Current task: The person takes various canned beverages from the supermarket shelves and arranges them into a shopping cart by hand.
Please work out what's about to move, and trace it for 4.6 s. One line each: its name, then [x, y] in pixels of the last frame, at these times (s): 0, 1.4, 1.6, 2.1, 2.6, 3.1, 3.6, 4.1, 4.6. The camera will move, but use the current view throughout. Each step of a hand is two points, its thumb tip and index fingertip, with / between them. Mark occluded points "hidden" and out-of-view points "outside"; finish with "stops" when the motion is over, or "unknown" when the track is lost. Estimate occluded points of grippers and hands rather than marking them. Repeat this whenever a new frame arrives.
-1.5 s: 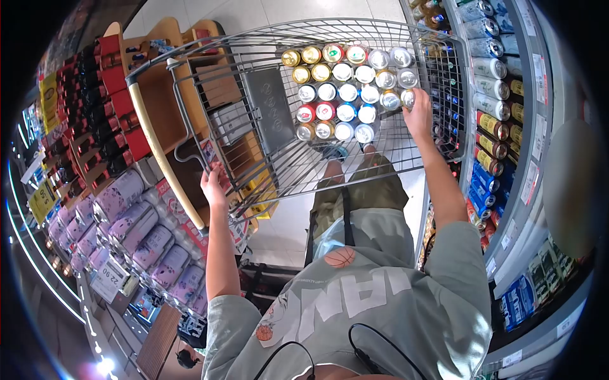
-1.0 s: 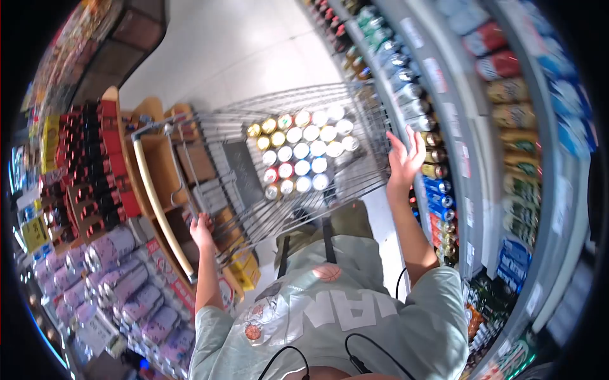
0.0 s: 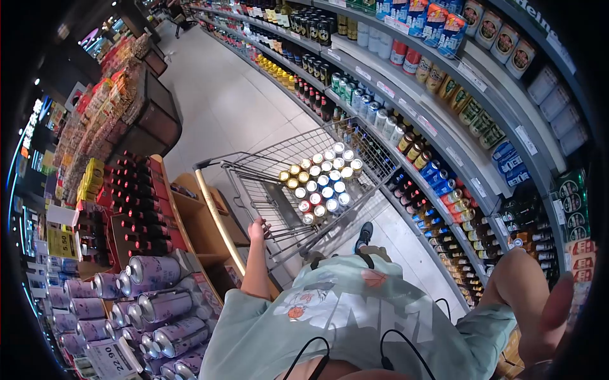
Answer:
wire shopping cart: [300, 190] [306, 186] [304, 183] [295, 182] [292, 175] [292, 180] [294, 180] [293, 179] [287, 171]
blue and orange beer can: [452, 35] [452, 35] [452, 35] [452, 35] [452, 35] [449, 39] [452, 38] [367, 98] [341, 156]
blue and orange beer can: [434, 26] [434, 26] [434, 26] [434, 26] [434, 26] [434, 25] [438, 22] [361, 88] [333, 161]
left hand: [259, 217]/[262, 220] [256, 216]/[259, 218] [253, 215]/[257, 217] [244, 209]/[248, 213] [240, 201]/[243, 204] [241, 200]/[244, 203] [243, 200]/[244, 204] [242, 198]/[243, 200] [235, 199]/[230, 201]

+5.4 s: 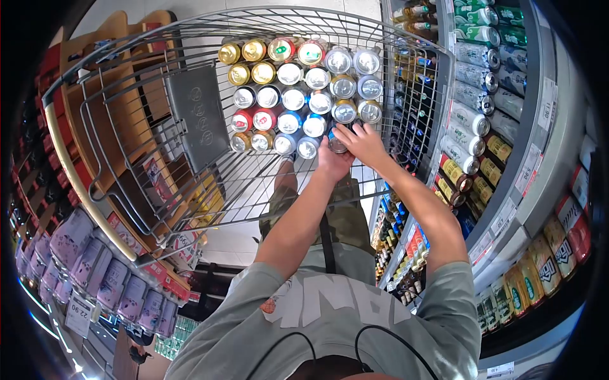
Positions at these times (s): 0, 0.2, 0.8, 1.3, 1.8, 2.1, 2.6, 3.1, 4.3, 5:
wire shopping cart: [262, 114] [262, 114] [262, 114] [262, 114] [262, 114] [262, 114] [262, 114] [262, 114] [238, 104] [240, 149]
blue and orange beer can: [357, 131] [358, 133] [365, 137] [364, 134] [365, 134] [364, 133] [363, 133] [369, 145] stops
left hand: [324, 136]/[346, 135] [326, 135]/[343, 131] [327, 129]/[344, 126] [325, 128]/[343, 126] [325, 128]/[344, 122] [324, 130]/[344, 122] [323, 131]/[344, 125] [340, 181]/[339, 171] [298, 194]/[311, 179] [207, 208]/[195, 199]
right hand: [348, 140]/[336, 129] [350, 141]/[337, 128] [356, 145]/[379, 126] [354, 141]/[375, 122] [354, 142]/[378, 122] [353, 141]/[377, 120] [353, 143]/[380, 119] [379, 183]/[386, 170] unknown

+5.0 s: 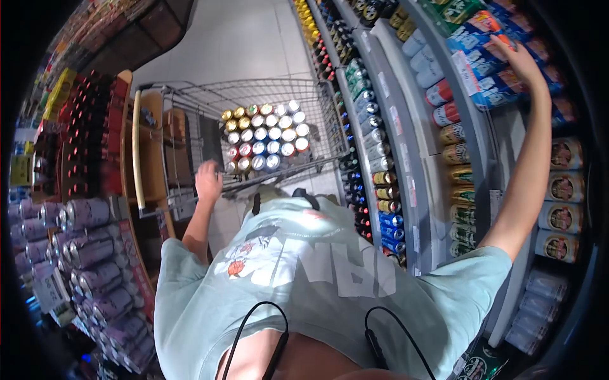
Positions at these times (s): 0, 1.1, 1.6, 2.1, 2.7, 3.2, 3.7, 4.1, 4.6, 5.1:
wire shopping cart: [243, 138] [243, 140] [244, 138] [243, 137] [241, 138] [237, 138] [231, 138] [225, 135] [232, 135] [231, 131]
blue and orange beer can: [501, 87] [496, 89] [497, 90] [497, 90] [503, 87] [506, 92] [445, 89] [292, 132] [296, 146] [294, 154]
blue and orange beer can: [487, 60] [481, 61] [484, 62] [482, 63] [488, 59] [494, 62] [416, 44] [278, 125] [283, 150] [282, 157]
left hand: [219, 175]/[215, 164] [176, 161]/[172, 167] [175, 160]/[171, 168] [174, 161]/[172, 164] [174, 157]/[169, 160] stops
right hand: [492, 38]/[496, 38] [491, 42]/[495, 29] [489, 40]/[506, 52] [490, 39]/[504, 51] [498, 42]/[510, 42] [499, 49]/[514, 55] [439, 42]/[448, 3] [289, 135]/[281, 109] [293, 160]/[278, 144] [289, 161]/[276, 152]

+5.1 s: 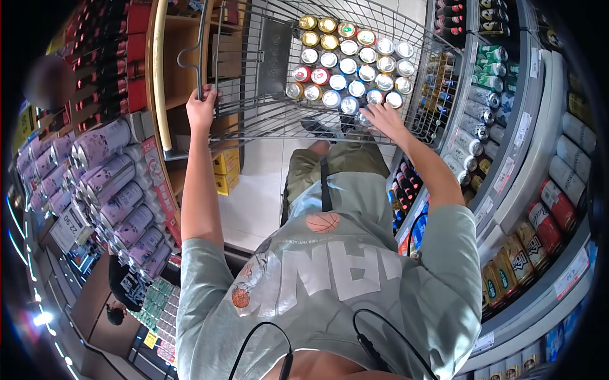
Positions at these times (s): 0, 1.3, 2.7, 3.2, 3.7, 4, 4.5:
wire shopping cart: [312, 71] [318, 70] [319, 21] outside [315, 3] [309, 9] [304, 4]
blue and orange beer can: [383, 121] [376, 65] stops
blue and orange beer can: [365, 116] [356, 58] stops
left hand: [214, 90]/[211, 87] [215, 89]/[213, 86] [209, 35]/[203, 39] [204, 12]/[200, 16] [207, 8]/[203, 12] [207, 10]/[203, 11] [199, 6]/[199, 9]
right hand: [371, 123]/[362, 107] [455, 132]/[450, 130] [446, 97]/[449, 96] [569, 213]/[563, 209] unknown

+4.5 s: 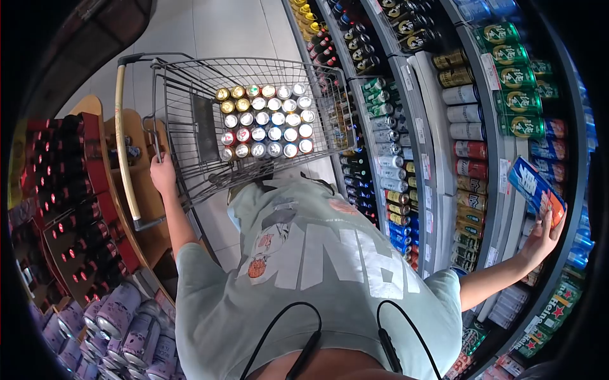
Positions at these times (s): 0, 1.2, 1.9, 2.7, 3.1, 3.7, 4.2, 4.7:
blue and orange beer can: [537, 191] [315, 93] stops
green beer can: [522, 126] [522, 126] [522, 126] [522, 126] [525, 127] [525, 127] [528, 141] [443, 129]
green beer can: [519, 102] [519, 102] [519, 102] [519, 102] [522, 103] [522, 103] [529, 116] [444, 100]
left hand: [165, 153]/[163, 155] [163, 154]/[164, 156] [164, 153]/[166, 154] [333, 76]/[339, 90] [500, 351]/[536, 316] outside/[518, 340] [425, 87]/[417, 73] [295, 135]/[295, 128]
right hand: [549, 212]/[562, 203] [313, 94]/[314, 81] [316, 96]/[311, 78] [533, 117]/[538, 110] [534, 106]/[548, 101] [527, 100]/[539, 98] [535, 117]/[554, 113] [452, 109]/[476, 88]

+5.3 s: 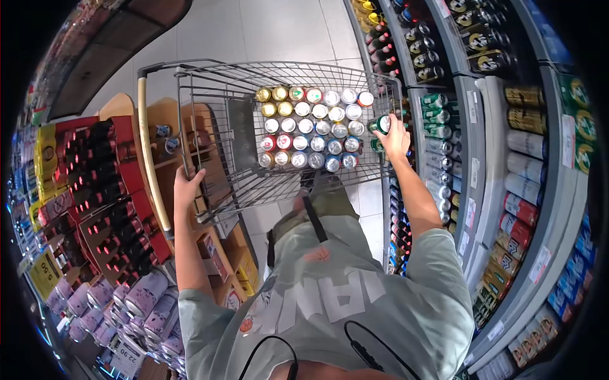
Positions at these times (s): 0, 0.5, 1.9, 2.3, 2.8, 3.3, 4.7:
green beer can: [381, 143] [371, 130] stops
green beer can: [380, 125] [369, 115] stops
green beer can: [582, 157] [582, 157] [582, 157] [582, 157] hidden [577, 121] [387, 158]
green beer can: [582, 124] [582, 124] [582, 124] [582, 124] [582, 124] hidden [391, 146]
right hand: [377, 133]/[390, 115] [366, 123]/[374, 107] [379, 127]/[389, 127] [444, 149]/[440, 153] unknown

